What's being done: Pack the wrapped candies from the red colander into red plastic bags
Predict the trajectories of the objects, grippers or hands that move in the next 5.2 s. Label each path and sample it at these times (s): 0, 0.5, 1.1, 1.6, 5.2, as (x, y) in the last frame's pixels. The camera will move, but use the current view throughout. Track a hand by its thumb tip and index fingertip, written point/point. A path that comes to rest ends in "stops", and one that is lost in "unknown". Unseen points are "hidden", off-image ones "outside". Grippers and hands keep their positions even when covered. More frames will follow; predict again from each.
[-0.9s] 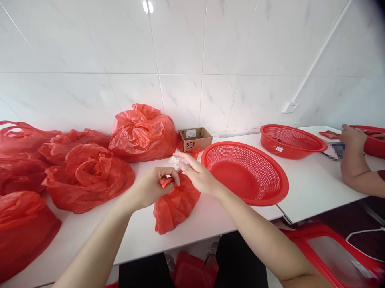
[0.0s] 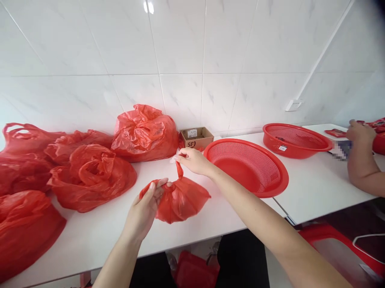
red plastic bag: (179, 200) (187, 212) (180, 203) (180, 218) hidden
left hand: (158, 186)/(169, 184) (178, 184)/(180, 191) (180, 198)/(179, 195) (179, 193)/(183, 191) unknown
right hand: (174, 158)/(177, 164) (178, 174)/(177, 169) (187, 193)/(181, 183) (181, 191)/(181, 193) (293, 143)/(299, 146)

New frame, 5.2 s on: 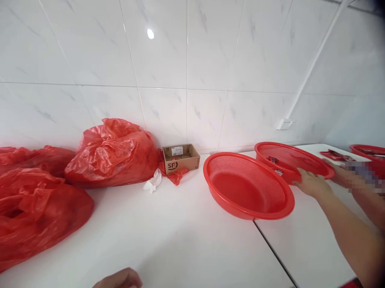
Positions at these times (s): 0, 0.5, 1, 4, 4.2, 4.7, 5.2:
red plastic bag: hidden hidden hidden (142, 247) (146, 247) (133, 261) (146, 268)
red plastic colander: (292, 162) (293, 141) (148, 232) (240, 206) stops
red candy packet with white ends: hidden hidden (156, 249) (215, 197) stops
small dark red wrapped candy: hidden hidden (206, 222) (257, 215) stops
pair of small red wrapped candies: hidden hidden (169, 190) (237, 186) stops
red wrapped candy: hidden hidden (143, 187) (225, 179) stops
right hand: (290, 169)/(296, 172) (288, 157)/(290, 156) (231, 282)/outside (177, 250)/(182, 221) (174, 254)/(179, 219) (185, 284)/(174, 241) (174, 275)/(165, 244)

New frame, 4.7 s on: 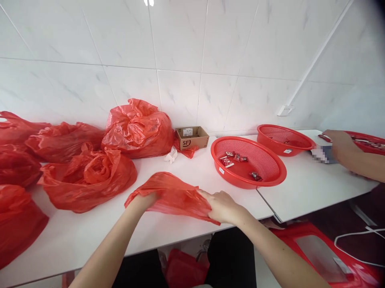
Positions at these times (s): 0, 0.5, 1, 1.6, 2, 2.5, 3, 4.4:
red plastic bag: (173, 197) (180, 202) (184, 203) (191, 204) (202, 213) (190, 198) (193, 204) (183, 208)
red candy packet with white ends: (226, 162) (226, 162) (226, 162) (226, 162) (222, 164) (215, 169) (198, 201) (195, 203)
small dark red wrapped candy: (255, 176) (255, 176) (255, 176) (255, 176) (255, 176) (255, 176) (252, 174) (188, 199)
pair of small red wrapped candies: (241, 158) (241, 158) (241, 158) (241, 158) (241, 158) (241, 158) (241, 158) (238, 171)
right hand: (209, 207)/(198, 187) (200, 205)/(190, 191) (195, 188)/(192, 187) (209, 193)/(200, 181) unknown

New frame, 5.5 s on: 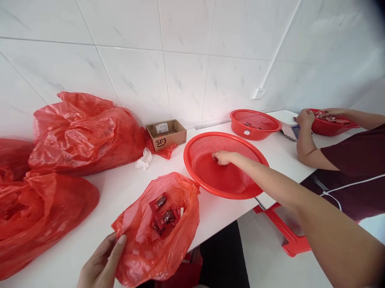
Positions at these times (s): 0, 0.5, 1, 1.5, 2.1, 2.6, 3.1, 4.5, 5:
red plastic bag: (158, 230) (158, 231) (149, 234) (142, 240) (123, 219) (140, 205) (123, 237) (154, 195) (144, 259)
pair of small red wrapped candies: (161, 208) (162, 209) (160, 213) (153, 221) hidden hidden hidden hidden hidden
red wrapped candy: (215, 159) (147, 219) (136, 235) (125, 250) hidden hidden hidden hidden hidden
left hand: (125, 238)/(124, 228) (118, 236)/(122, 228) (117, 236)/(119, 229) (90, 269)/(92, 261) (6, 165)/(47, 149) (28, 150)/(68, 140) (148, 159)/(150, 170) (132, 229)/(126, 239) (161, 206)/(164, 206)
right hand: (217, 165)/(214, 162) (175, 182)/(168, 165) (213, 206)/(199, 192) (175, 205)/(178, 182) (186, 149)/(180, 144) (189, 134)/(191, 126) (108, 155)/(94, 148) (177, 148)/(181, 153) (120, 176)/(141, 177)

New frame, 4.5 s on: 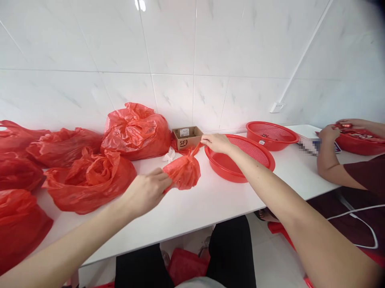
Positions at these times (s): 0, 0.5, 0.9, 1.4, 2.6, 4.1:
red plastic bag: (183, 171) (179, 200) (181, 188) (188, 194) (193, 200) (182, 204)
left hand: (173, 183)/(166, 192) (191, 173)/(191, 177) (182, 161)/(186, 167) (181, 168)/(179, 171) (194, 189)/(193, 189) (185, 172)/(187, 184)
right hand: (201, 143)/(203, 148) (172, 149)/(180, 154) (190, 154)/(191, 153) (187, 178)/(191, 176) (197, 156)/(196, 167) (180, 165)/(178, 167)

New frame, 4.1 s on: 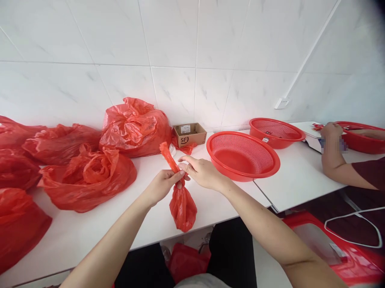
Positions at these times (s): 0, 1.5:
red plastic bag: (182, 205) (179, 192)
left hand: (186, 171)/(188, 184) (180, 175)/(183, 176)
right hand: (180, 164)/(179, 166) (185, 177)/(184, 179)

